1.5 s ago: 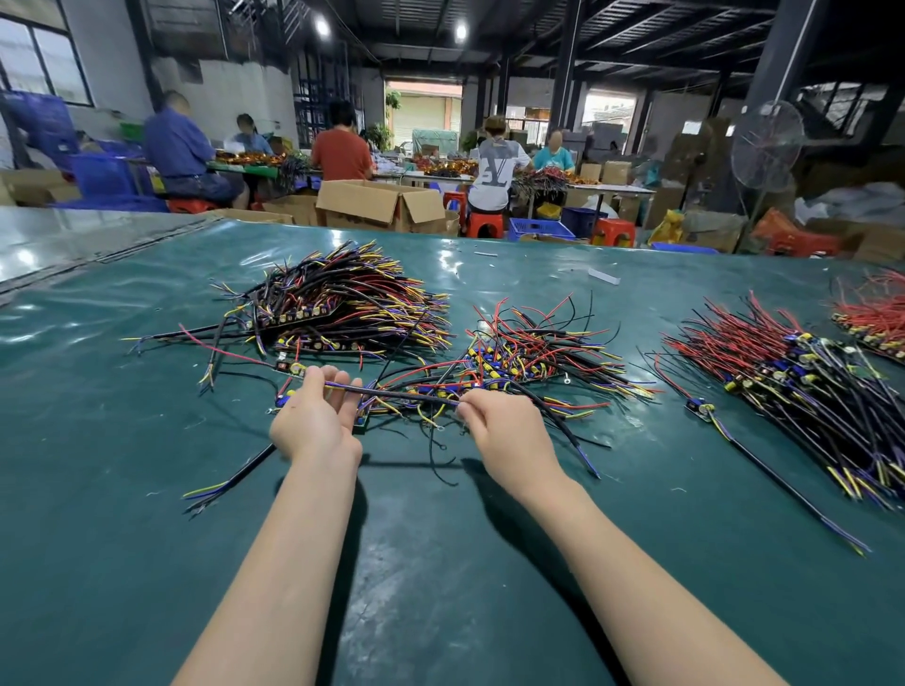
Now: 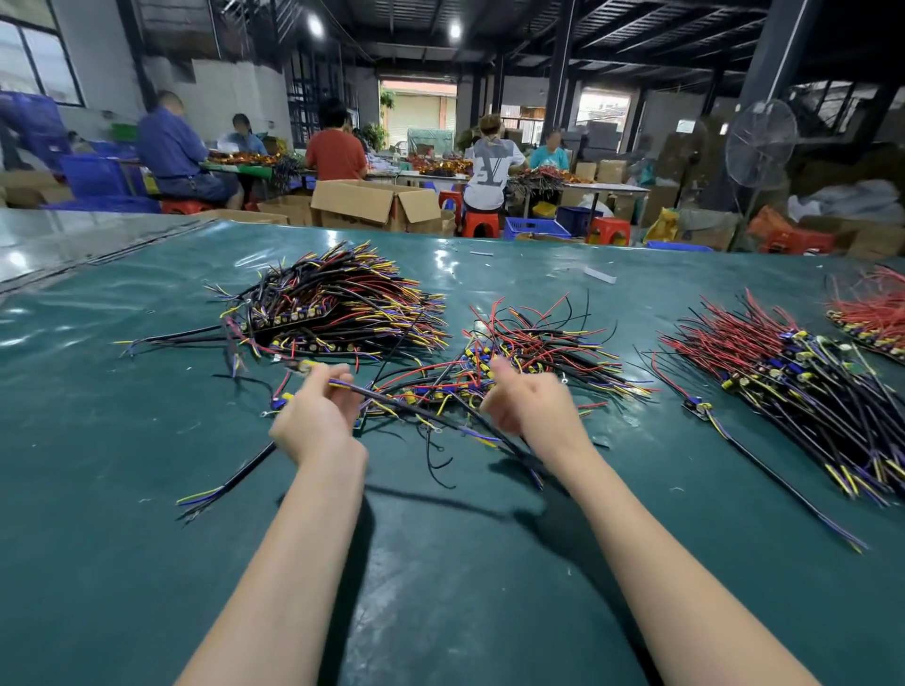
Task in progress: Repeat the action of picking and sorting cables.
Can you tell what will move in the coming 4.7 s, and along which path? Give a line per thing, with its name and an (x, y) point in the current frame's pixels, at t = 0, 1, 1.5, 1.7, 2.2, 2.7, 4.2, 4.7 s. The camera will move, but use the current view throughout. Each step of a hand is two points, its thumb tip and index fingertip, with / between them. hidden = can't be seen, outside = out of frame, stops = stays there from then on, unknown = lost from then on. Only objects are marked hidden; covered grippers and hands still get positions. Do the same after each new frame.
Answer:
black cable with small circuit board and red lead: (346, 385) (729, 423) (707, 428) stops
black cable with small circuit board and red lead: hidden (352, 413) (380, 428) (391, 434) (418, 448) (448, 444) (504, 395) (521, 393)
black cable with small circuit board and red lead: hidden (360, 396) (383, 410) (392, 415) (414, 428) (426, 439) (458, 381) (398, 419)
left hand: (330, 362)/(339, 363) (523, 402)/(536, 409) (400, 394)/(400, 360) (390, 413)/(384, 375) (401, 402)/(405, 381) (389, 396)/(391, 379) (451, 379)/(467, 375) (369, 405)/(413, 395)
right hand: (481, 358)/(480, 418) (689, 393)/(696, 384) (529, 391)/(516, 387) (509, 395)/(504, 398) (434, 423)/(432, 416) (457, 422)/(448, 412) (499, 381)/(501, 383) (512, 371)/(540, 390)

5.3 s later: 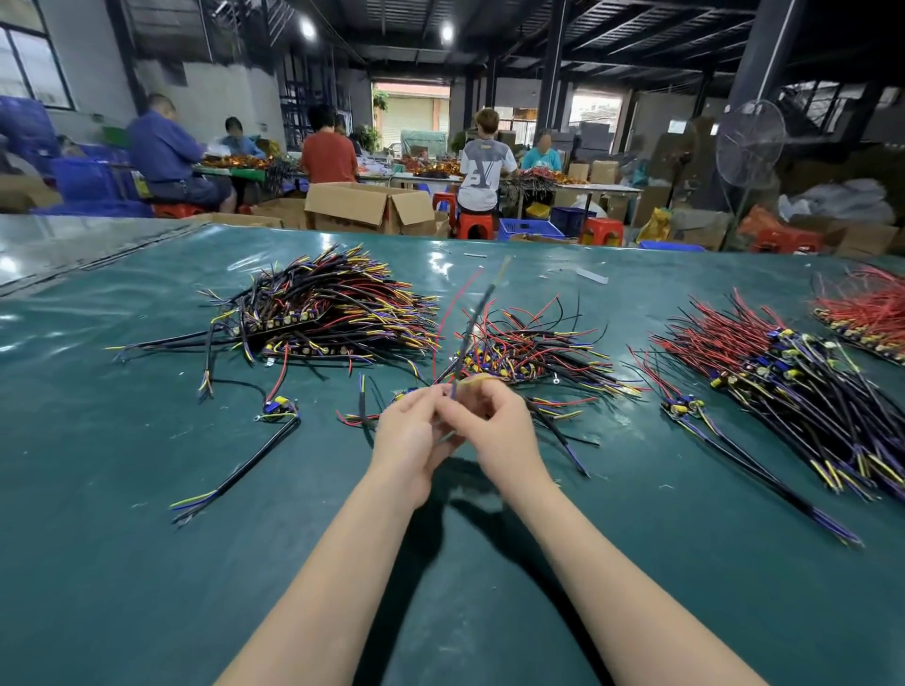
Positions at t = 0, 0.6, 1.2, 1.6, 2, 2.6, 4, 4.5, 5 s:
black cable with small circuit board and red lead: (455, 392) (446, 405) (460, 417) (464, 427) (467, 430) (459, 442) (448, 455) (450, 430) (465, 413)
left hand: (445, 387)/(459, 386) (438, 396)/(427, 403) (475, 438)/(475, 395) (470, 453)/(468, 409) (465, 462)/(474, 411) (471, 413)/(468, 419) (478, 446)/(486, 456) (459, 415)/(463, 396) (467, 406)/(466, 393)
right hand: (437, 401)/(449, 397) (450, 394)/(448, 417) (466, 399)/(470, 400) (474, 402)/(465, 418) (474, 410)/(462, 408) (471, 408)/(470, 402) (574, 376)/(567, 387) (550, 363)/(520, 385) (472, 395)/(472, 401)

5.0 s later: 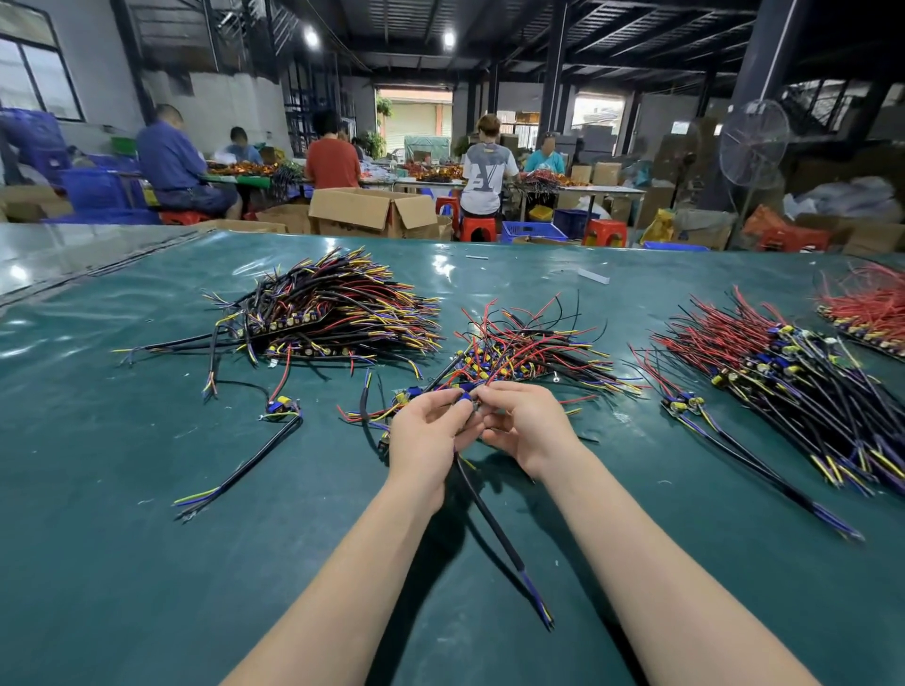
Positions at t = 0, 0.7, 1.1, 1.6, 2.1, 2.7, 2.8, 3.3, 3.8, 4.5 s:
black cable with small circuit board and red lead: (464, 410) (452, 427) (444, 442) (453, 459) (436, 443) (465, 456) (463, 455) (449, 437) (458, 462) (454, 440)
left hand: (466, 403)/(465, 390) (455, 405)/(455, 404) (465, 421)/(462, 426) (475, 436)/(468, 438) (463, 428)/(459, 441) (484, 440)/(505, 446) (481, 433)/(498, 433) (462, 411)/(475, 415) (486, 439)/(500, 445) (473, 418)/(490, 416)
right hand: (471, 392)/(471, 397) (475, 402)/(482, 400) (475, 395)/(472, 405) (539, 366)/(538, 365) (542, 361)/(547, 360) (573, 381)/(577, 381) (570, 368)/(569, 370) (460, 396)/(461, 405) (525, 376)/(520, 379) (621, 360)/(595, 370)

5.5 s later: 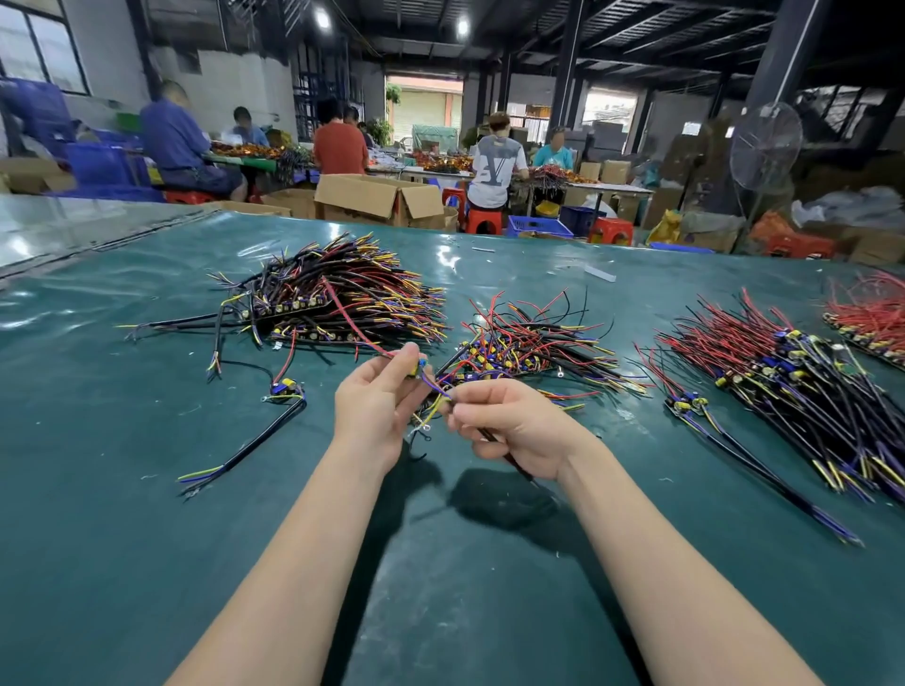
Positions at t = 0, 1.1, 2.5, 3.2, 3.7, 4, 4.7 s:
black cable with small circuit board and red lead: (421, 372) (445, 359) (432, 361) (434, 384) stops
left hand: (413, 343)/(410, 353) (453, 383)/(453, 378) (437, 368)/(431, 367) (451, 396)/(444, 377) (450, 401)/(442, 382) (451, 387)/(444, 374) (454, 391)/(440, 384)
right hand: (445, 412)/(443, 412) (453, 406)/(457, 403) (447, 398)/(448, 396) (466, 393)/(467, 396) (459, 396)/(460, 406) (464, 397)/(464, 411) (487, 407)/(493, 412)

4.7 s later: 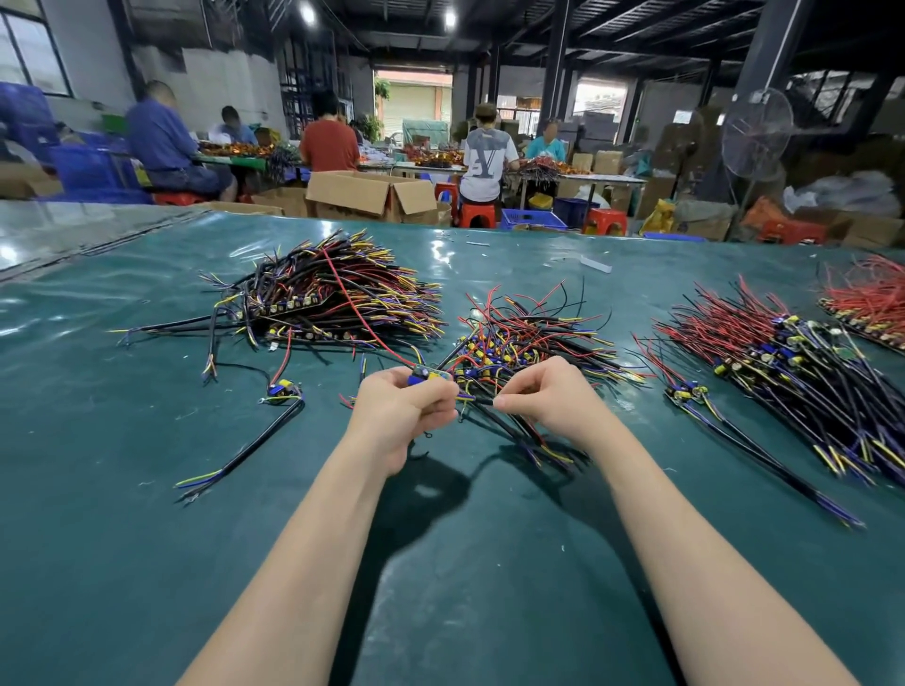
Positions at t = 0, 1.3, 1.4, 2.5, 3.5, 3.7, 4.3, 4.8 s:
black cable with small circuit board and red lead: (436, 379) (394, 366) (377, 365) (362, 361) (451, 388) (474, 364) (481, 368) (487, 358)
left hand: (453, 387)/(439, 381) (399, 362)/(394, 361) (379, 361)/(376, 361) (365, 354)/(363, 355) (469, 394)/(469, 375) (473, 370)/(485, 368) (472, 380)/(477, 371) (475, 387)/(486, 390)
right hand: (487, 402)/(494, 407) (518, 389)/(544, 400) (525, 390)/(549, 401) (525, 396)/(547, 404) (449, 380)/(449, 387) (473, 359)/(478, 350) (484, 356)/(501, 354) (468, 364)/(493, 355)

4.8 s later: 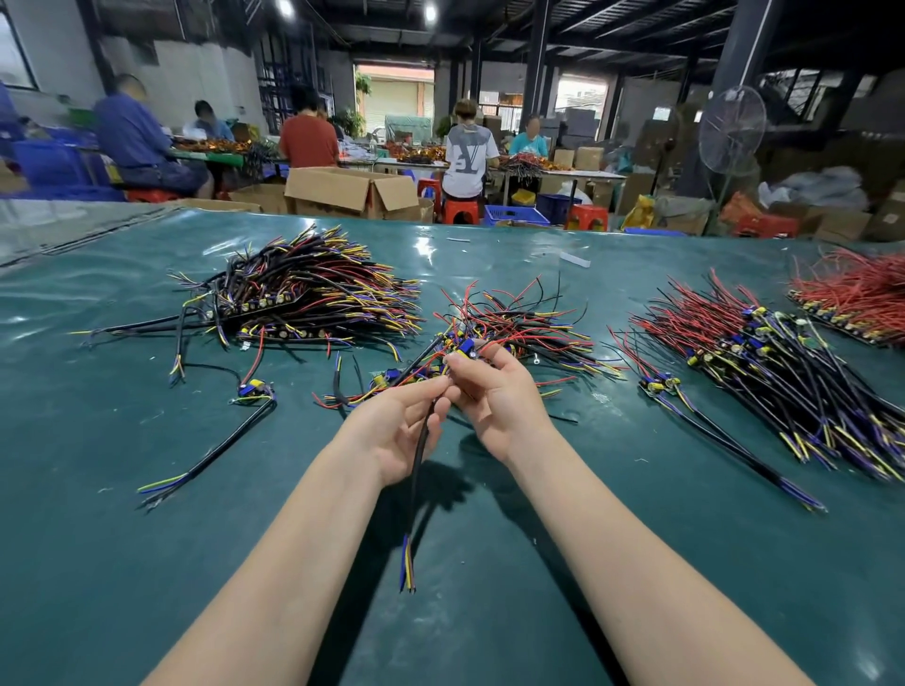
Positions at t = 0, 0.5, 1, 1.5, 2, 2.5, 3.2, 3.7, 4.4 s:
black cable with small circuit board and red lead: (460, 354) (460, 353) (471, 351) (477, 343) (488, 339) (511, 337) (566, 357) (478, 341) (448, 366)
left hand: (449, 383)/(458, 385) (446, 365)/(452, 377) (459, 377)/(466, 383) (454, 367)/(462, 379) (451, 376)/(466, 385) (463, 391)/(474, 407) (486, 429)/(494, 443) (439, 360)/(455, 376) (427, 384)/(434, 394)
right hand: (441, 360)/(466, 350) (442, 348)/(448, 351) (453, 351)/(451, 369) (461, 341)/(460, 362) (472, 341)/(472, 352) (490, 342)/(495, 345) (553, 348)/(551, 353) (454, 346)/(458, 352) (451, 348)/(449, 369)

